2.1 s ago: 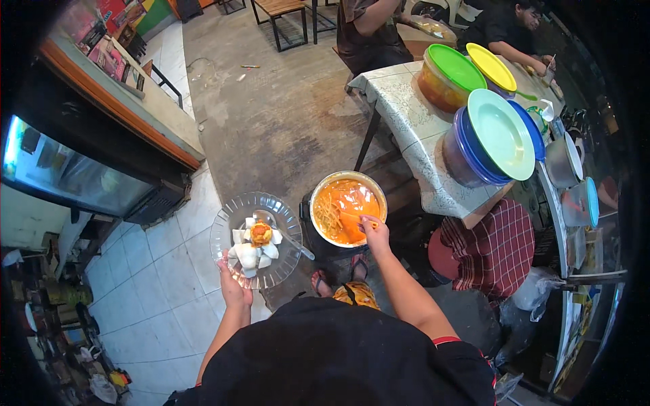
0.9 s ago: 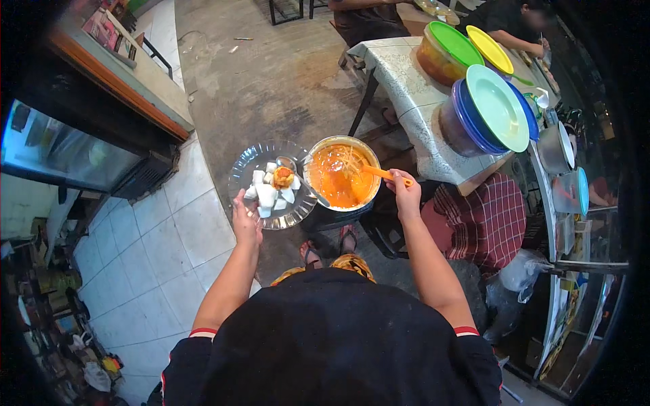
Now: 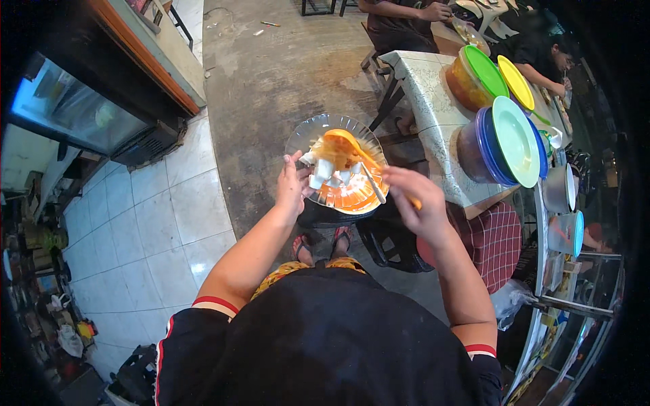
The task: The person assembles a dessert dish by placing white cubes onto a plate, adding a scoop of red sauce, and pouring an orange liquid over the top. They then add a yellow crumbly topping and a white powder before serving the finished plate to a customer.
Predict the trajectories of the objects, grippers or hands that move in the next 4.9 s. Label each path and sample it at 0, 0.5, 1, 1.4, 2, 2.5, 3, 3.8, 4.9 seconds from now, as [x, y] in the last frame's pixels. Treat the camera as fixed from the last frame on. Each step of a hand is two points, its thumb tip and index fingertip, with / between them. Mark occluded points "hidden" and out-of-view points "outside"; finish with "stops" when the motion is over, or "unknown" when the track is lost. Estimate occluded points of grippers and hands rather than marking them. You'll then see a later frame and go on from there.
clear glass plate of food: [333, 162] [321, 165] [262, 197] [251, 206] [252, 196] [240, 188] [248, 181] [235, 183] [230, 188]
orange plastic ladle: [372, 165] [405, 147] [378, 174] [367, 182] [358, 185] [358, 187] [364, 181] [357, 184] [348, 187]
left hand: [285, 155]/[301, 152] [272, 166]/[287, 159] [217, 213]/[232, 202] [207, 226]/[220, 217] [207, 220]/[226, 207] [197, 215]/[210, 200] [201, 208]/[217, 194] [190, 213]/[205, 198] [187, 218]/[202, 205]
right hand: [396, 189]/[391, 178] [448, 158]/[436, 153] [378, 194]/[376, 186] [372, 201]/[370, 192] [364, 204]/[362, 198] [364, 196]/[365, 193] [369, 198]/[368, 195] [362, 198]/[361, 195] [351, 194]/[353, 197]

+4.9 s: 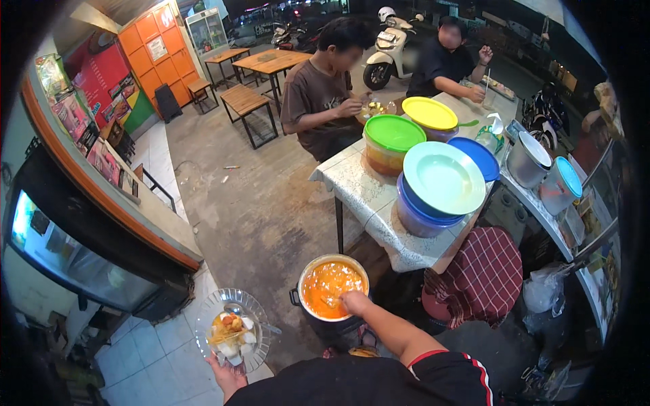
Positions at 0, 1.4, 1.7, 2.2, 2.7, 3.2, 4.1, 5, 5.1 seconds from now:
clear glass plate of food: [233, 331] [259, 322] [267, 320] [280, 315] [300, 296] [306, 295] [272, 326] [297, 308] [304, 302]
orange plastic ladle: [337, 296] [357, 291] [364, 289] [369, 280] [320, 283] [327, 265] [346, 283] [343, 277] [328, 283]
left hand: [205, 358]/[214, 347] [226, 344]/[237, 334] [235, 340]/[247, 329] [248, 331]/[257, 322] [262, 307]/[275, 299] [262, 306]/[275, 299] [236, 340]/[249, 332] [259, 319]/[271, 311] [263, 312]/[275, 306]
right hand: [342, 301]/[346, 302] [370, 289]/[368, 288] [380, 285]/[376, 285] [392, 273]/[387, 273] [337, 278]/[333, 276] [350, 257]/[346, 259] [356, 287]/[356, 285] [371, 267]/[365, 269] [354, 277]/[350, 277]

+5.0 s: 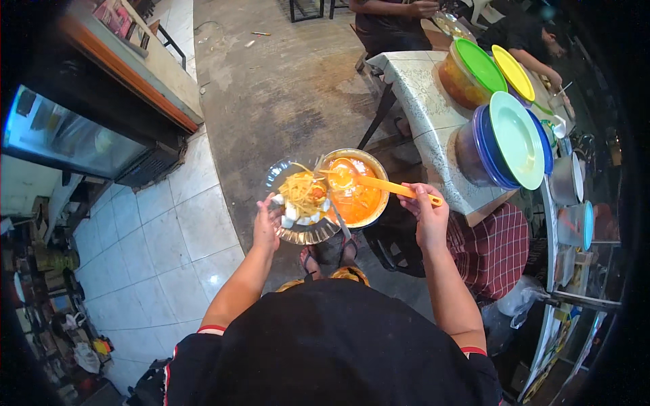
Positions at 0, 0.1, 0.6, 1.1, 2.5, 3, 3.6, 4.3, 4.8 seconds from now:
clear glass plate of food: [305, 200] [316, 195] [319, 192] [310, 198] [281, 213] [273, 214] [304, 193] [322, 180] [284, 196]
orange plastic ladle: [383, 185] [368, 187] [348, 195] [400, 180] [381, 190] [372, 194] [396, 185] [363, 179] [384, 185]
left hand: [258, 202]/[273, 195] [266, 196]/[280, 190] [268, 189]/[282, 183] [258, 195]/[275, 190] [235, 216]/[251, 207] [227, 224]/[242, 214] [258, 197]/[272, 190] [271, 181]/[287, 175] [237, 206]/[253, 195]
right hand: [419, 187]/[410, 187] [403, 192]/[395, 189] [375, 238]/[370, 231] [428, 190]/[420, 187] [396, 194]/[393, 193] [389, 197]/[385, 196] [429, 187]/[419, 185] [392, 208]/[389, 199] [399, 192]/[396, 190]

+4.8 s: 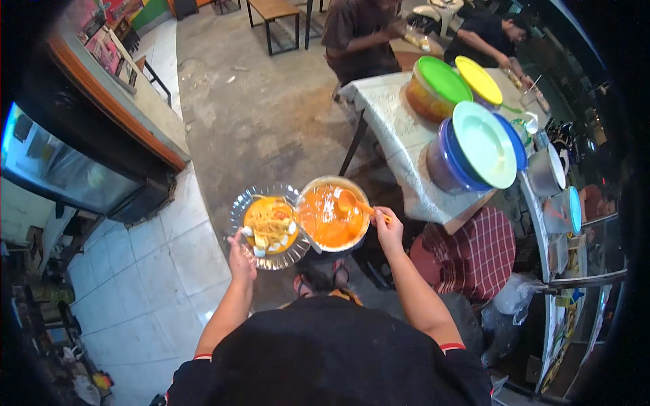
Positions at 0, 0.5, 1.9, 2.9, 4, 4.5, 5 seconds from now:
clear glass plate of food: [271, 226] [250, 241] [290, 215] [304, 212] [261, 239] [249, 229] [232, 232]
orange plastic ladle: [364, 207] [347, 223] [367, 211] [351, 205] [356, 224] [352, 240] [352, 240]
left hand: [228, 238]/[243, 228] [209, 255]/[224, 244] [247, 223]/[262, 216] [256, 216]/[273, 208] [220, 266]/[233, 252] [208, 267]/[219, 249] [190, 270]/[203, 251]
right hand: [378, 212]/[375, 210] [355, 234]/[354, 228] [408, 204]/[398, 204] [386, 206]/[376, 203] [368, 228]/[367, 224] [475, 184]/[483, 162] [469, 175]/[469, 160]

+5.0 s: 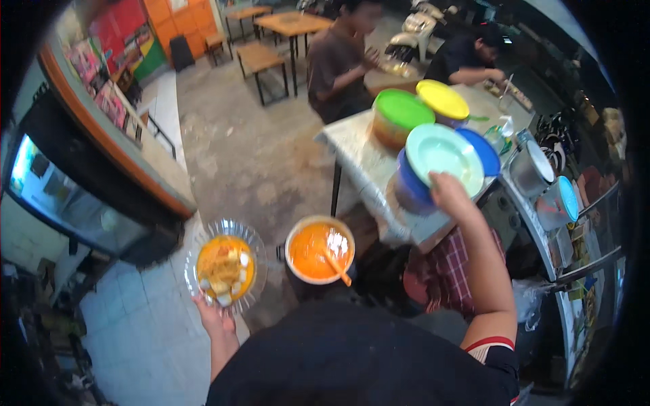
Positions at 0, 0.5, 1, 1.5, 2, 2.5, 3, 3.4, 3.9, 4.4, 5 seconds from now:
clear glass plate of food: [225, 267] [202, 271] [213, 262] [227, 258] [240, 254] [304, 263] [444, 320] [506, 316] [536, 285] [539, 266] [529, 253]
mint green plastic plate: [445, 160] [391, 153] [320, 239] [319, 243] [318, 243] [339, 249] stops
left hand: [190, 298]/[202, 284] [167, 294]/[180, 286] [172, 277]/[189, 270] unknown
right hand: [434, 193]/[432, 178] [403, 209]/[387, 189] [320, 267]/[314, 256] [317, 273]/[315, 264] [317, 275]/[315, 267] [355, 330]/[357, 322] [425, 399]/[422, 400] [484, 385]/[481, 384] [548, 330]/[553, 321] [555, 269]/[563, 251] [556, 261]/[558, 248]

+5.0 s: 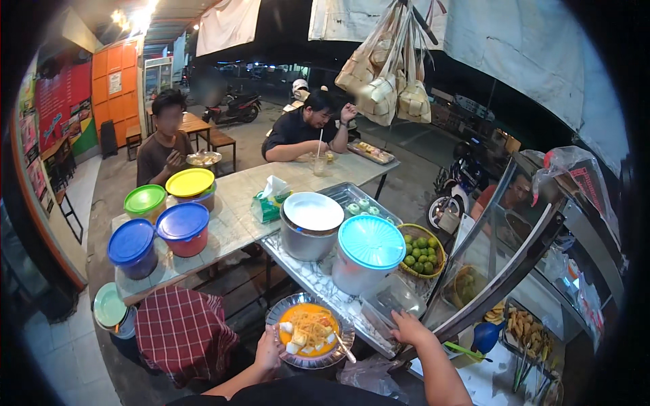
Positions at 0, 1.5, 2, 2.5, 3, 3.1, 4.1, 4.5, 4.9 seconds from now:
clear glass plate of food: [310, 331] [332, 325] [336, 325] [328, 319] [326, 325] [326, 327] [312, 321] [294, 304] [289, 312]
left hand: [267, 327]/[281, 325] [296, 310]/[306, 314] [300, 314]/[312, 316] [290, 309]/[303, 316] [288, 316]/[299, 317] [287, 319]/[299, 319] [271, 315]/[285, 315] [254, 295]/[268, 298] [250, 296]/[264, 299]
right hand: [393, 331]/[394, 312] [377, 327]/[386, 322] [381, 325]/[382, 323] [394, 303]/[397, 301] [339, 304]/[337, 300] [340, 311]/[338, 307] [328, 308]/[321, 301] [343, 292]/[341, 285] [382, 330]/[385, 316]

